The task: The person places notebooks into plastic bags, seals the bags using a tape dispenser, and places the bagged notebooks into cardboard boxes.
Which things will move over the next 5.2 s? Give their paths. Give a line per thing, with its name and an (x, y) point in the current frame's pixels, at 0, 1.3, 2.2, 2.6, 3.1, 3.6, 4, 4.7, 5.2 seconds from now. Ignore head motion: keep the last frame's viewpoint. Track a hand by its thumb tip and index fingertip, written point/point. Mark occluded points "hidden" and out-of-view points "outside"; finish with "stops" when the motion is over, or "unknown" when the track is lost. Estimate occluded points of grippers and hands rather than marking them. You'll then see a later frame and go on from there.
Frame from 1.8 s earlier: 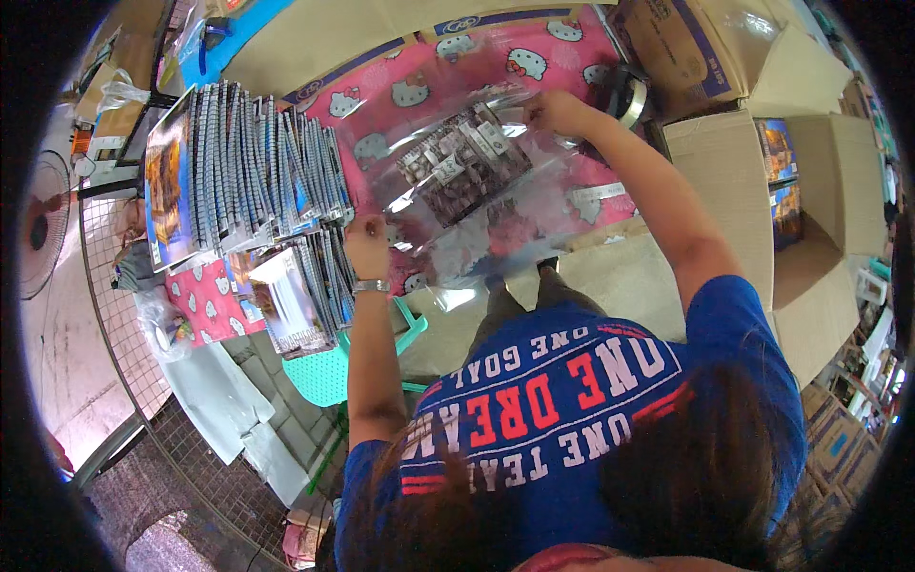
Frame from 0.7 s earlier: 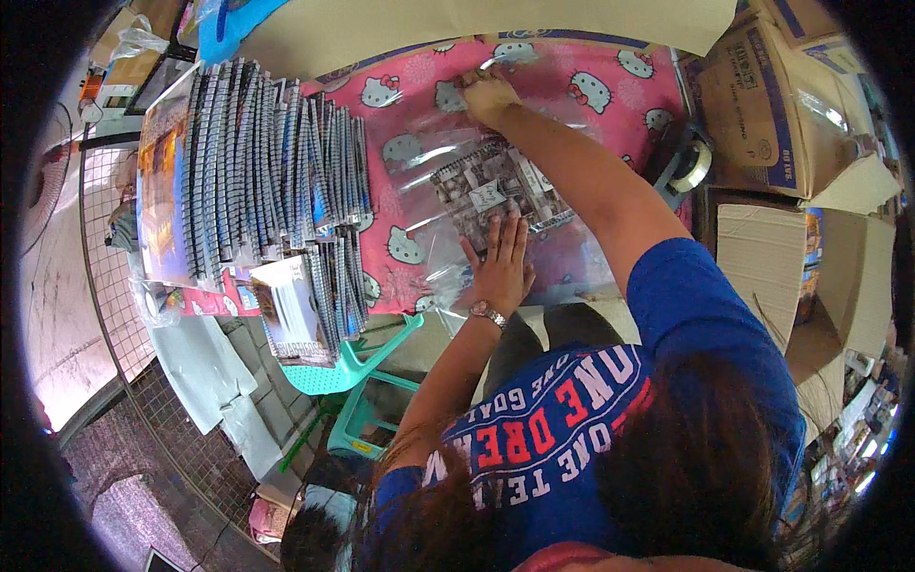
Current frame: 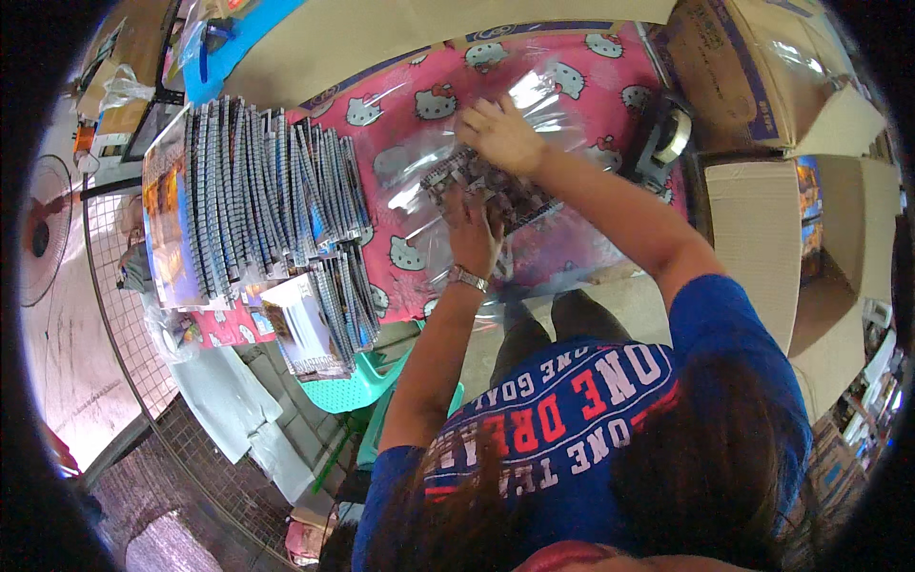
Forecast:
bundle of spiral notebooks: (490, 186) (498, 183) (500, 178) (493, 175) (489, 182) (481, 186) (519, 219) (514, 246) (514, 248)
clear plastic wrapper: (483, 179) (496, 180) (504, 175) (496, 173) (487, 179) (483, 184) (523, 215) (520, 242) (512, 238)
left hand: (498, 212)/(484, 187) (481, 200)/(468, 174) (506, 214)/(479, 179) (503, 233)/(483, 187) (508, 236)/(493, 200) (451, 158)/(430, 161) (413, 156)/(456, 197) (464, 237)/(493, 213) (494, 222)/(501, 202)
right hand: (478, 145)/(464, 134) (564, 158)/(562, 135) (658, 177)/(655, 176) (621, 209)/(620, 210) (508, 197)/(504, 182) (509, 222)/(512, 227) (608, 205)/(576, 209) (593, 248)/(566, 200) (538, 240)/(535, 220)

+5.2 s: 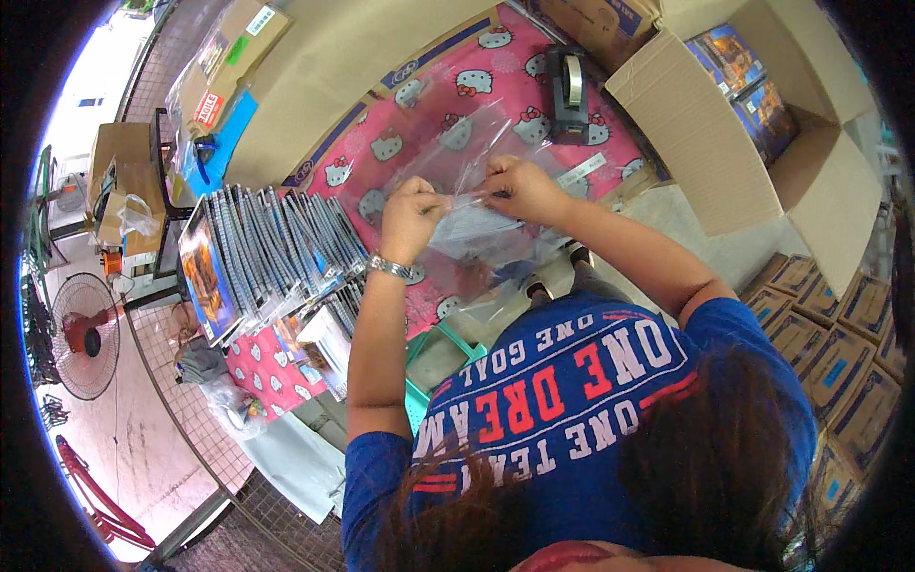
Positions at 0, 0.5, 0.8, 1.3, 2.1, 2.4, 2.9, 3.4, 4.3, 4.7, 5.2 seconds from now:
bundle of spiral notebooks: (472, 225) (468, 221) (479, 210) (478, 214) (462, 230) (469, 239) (494, 229) (499, 233) (490, 235) (503, 222) (495, 227)
clear plastic wrapper: (466, 217) (467, 224) (478, 211) (478, 215) (462, 230) (453, 231) (488, 218) (492, 223) (494, 242) (502, 222) (495, 227)
left hand: (448, 211)/(447, 194) (455, 244)/(453, 228) (455, 229)/(448, 211) (452, 207)/(451, 199) (499, 272)/(502, 263) (461, 285)/(443, 259) (399, 265)/(404, 244) (467, 233)/(466, 214) (488, 258)/(480, 242) (488, 238)/(475, 230) (469, 224)/(466, 220)
right hand: (484, 209)/(478, 195) (490, 244)/(494, 229) (556, 119)/(563, 122) (558, 154)/(562, 157) (449, 259)/(406, 217) (531, 240)/(492, 178) (545, 167)/(527, 155) (518, 218)/(496, 200) (517, 242)/(517, 226) (584, 121)/(585, 122) (576, 155)/(571, 150)

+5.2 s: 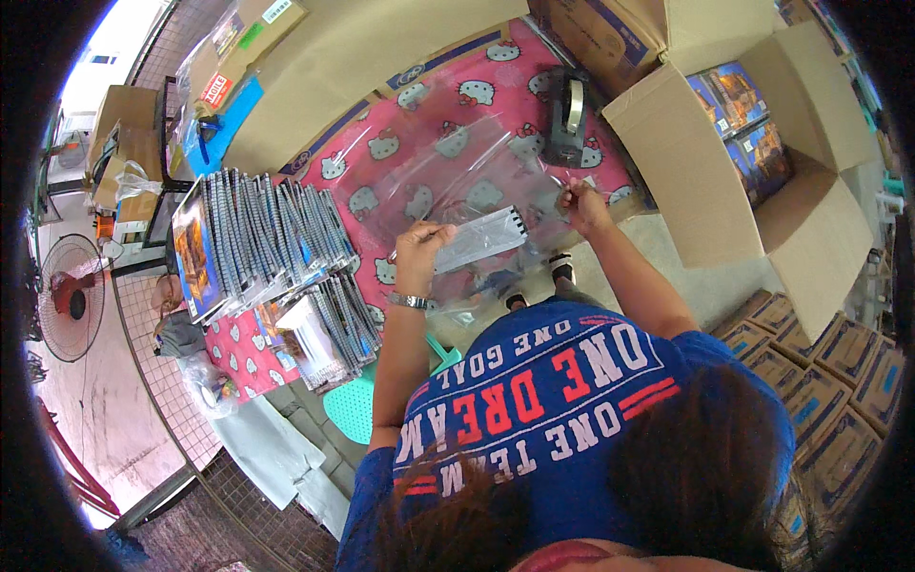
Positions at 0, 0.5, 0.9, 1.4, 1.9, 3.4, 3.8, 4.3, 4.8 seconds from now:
bundle of spiral notebooks: (476, 239) (478, 239) (465, 235) (788, 88) (734, 88) hidden hidden hidden (743, 90)
clear plastic wrapper: (476, 239) (478, 239) (466, 235) (796, 90) (735, 88) hidden hidden hidden (743, 90)
blue and orange notebook: hidden hidden hidden hidden hidden (470, 280) (477, 279) (490, 371) (322, 360)
left hand: (451, 233)/(449, 230) (444, 224)/(435, 210) (424, 210)/(426, 203) (473, 164)/(497, 157) (450, 302)/(462, 291) (546, 392)/(528, 393) (533, 391)/(516, 395) (525, 373)/(520, 372) (332, 386)/(325, 383)
right hand: (564, 176)/(559, 170) (470, 229)/(485, 212) (516, 246)/(498, 209) (818, 81)/(841, 102) (744, 88)/(737, 96) (474, 280)/(462, 270) (476, 272)/(467, 266) (499, 364)/(492, 356) (345, 360)/(338, 333)

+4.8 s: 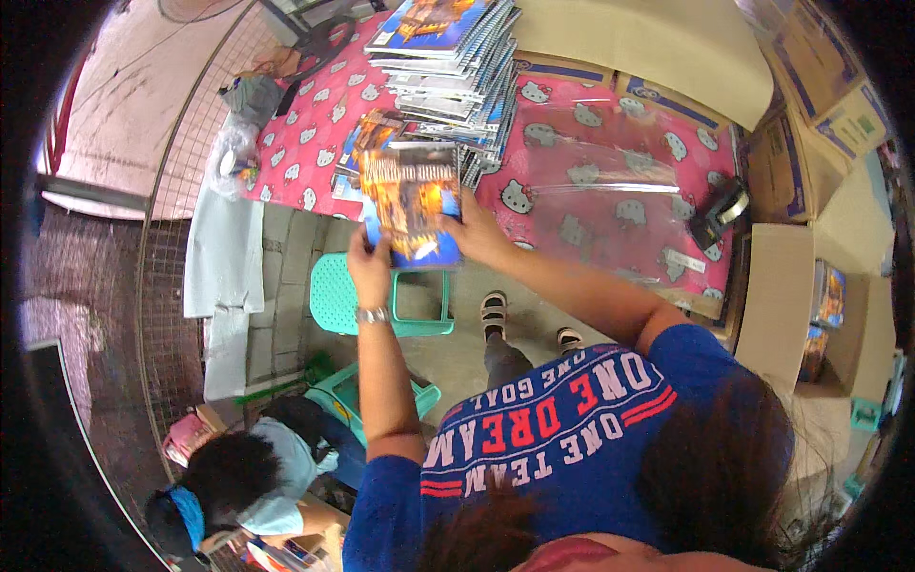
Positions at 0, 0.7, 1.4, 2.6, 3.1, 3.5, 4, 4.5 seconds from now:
bundle of spiral notebooks: (408, 189) (411, 191) (529, 198) (581, 233) (611, 185) (598, 195) (603, 197) (608, 194)
clear plastic wrapper: (603, 212) (603, 212) (603, 212) (603, 212) (603, 212) (579, 225) (588, 217) (594, 218)
left hand: (392, 235)/(384, 228) (385, 173)/(386, 173) (468, 162)/(504, 161) (561, 254)/(568, 232) (585, 174)/(577, 152) (566, 286)/(572, 281) (573, 269)/(570, 260) (540, 256)/(541, 251)
right hand: (440, 220)/(453, 195) (419, 212)/(464, 198) (566, 241)/(579, 187) (603, 247)/(632, 190) (644, 174)/(650, 191) (633, 185)/(636, 207) (643, 194)/(638, 210) (643, 277)/(643, 269)

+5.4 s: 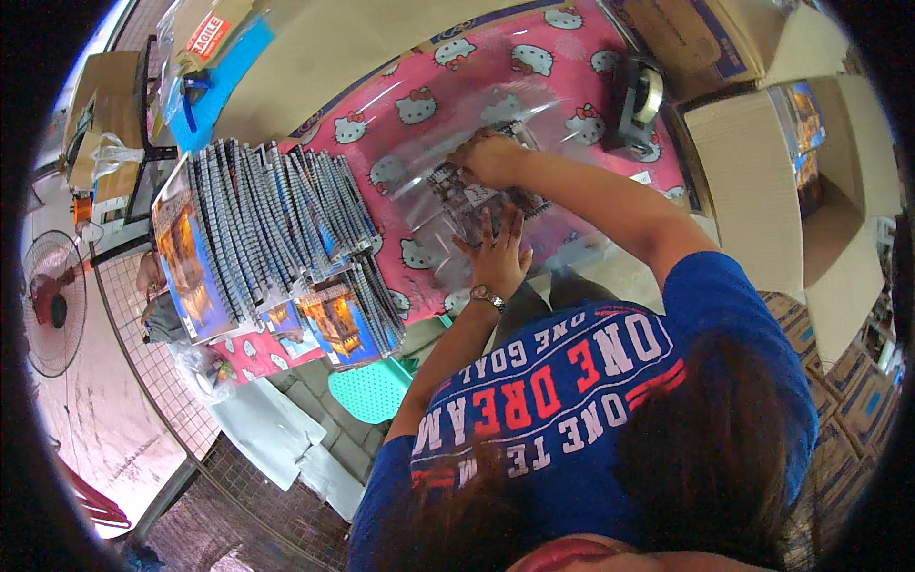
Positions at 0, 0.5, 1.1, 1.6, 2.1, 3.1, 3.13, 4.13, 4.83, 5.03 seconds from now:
bundle of spiral notebooks: (489, 183) (492, 188) (492, 178) (496, 175) (496, 174) (490, 178) (492, 178) (486, 174) (503, 183) (518, 219)
clear plastic wrapper: (483, 183) (468, 154) (494, 172) (504, 172) (506, 170) (495, 176) (497, 176) (485, 173) (509, 183) (526, 214)
left hand: (527, 250)/(518, 213) (528, 251)/(521, 214) (474, 206)/(463, 169) (483, 205)/(475, 181) (482, 206)/(479, 203) (504, 226)/(494, 201) (504, 226)/(494, 201) (508, 225)/(498, 203) (452, 152)/(435, 164) (420, 151)/(461, 197)
right hand: (465, 177)/(460, 164) (452, 103)/(442, 91) (504, 195)/(495, 182) (509, 236)/(502, 212) (512, 224)/(509, 193) (619, 173)/(611, 181) (619, 175)/(612, 184) (511, 196)/(511, 181) (537, 207)/(525, 216) (590, 187)/(572, 193)

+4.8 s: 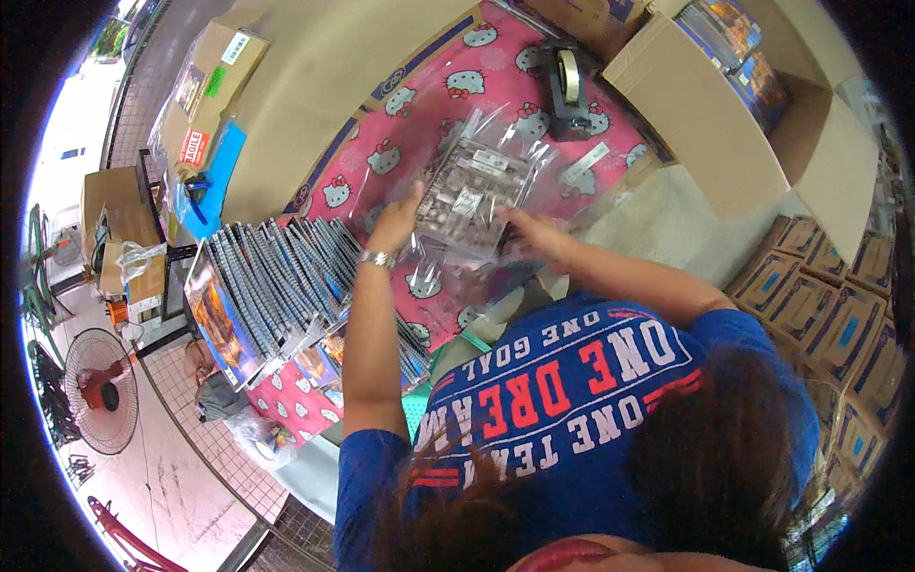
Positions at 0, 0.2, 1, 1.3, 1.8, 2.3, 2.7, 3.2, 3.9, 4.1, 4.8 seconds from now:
bundle of spiral notebooks: (470, 199) (484, 224) (487, 236) (489, 235) (483, 241) (490, 228) (487, 228) (490, 226) (443, 250) (473, 245) (480, 243)
clear plastic wrapper: (470, 196) (481, 217) (484, 232) (484, 231) (483, 241) (490, 228) (487, 228) (490, 226) (443, 247) (465, 233) (475, 233)
left hand: (417, 186)/(412, 201) (382, 193)/(435, 222) (438, 252)/(453, 216) (454, 235)/(464, 221) (477, 278)/(468, 245) (474, 244)/(454, 219) (462, 224)/(456, 214) (462, 211)/(449, 193) (478, 286)/(477, 271) (465, 276)/(449, 252) (419, 258)/(437, 223)
right hand: (502, 209)/(503, 222) (534, 173)/(532, 186) (532, 223)/(498, 170) (517, 222)/(491, 196) (539, 247)/(518, 230) (504, 167)/(511, 168) (575, 127)/(577, 132) (471, 200)/(477, 178) (494, 259)/(444, 197) (537, 241)/(500, 193) (513, 226)/(489, 207)

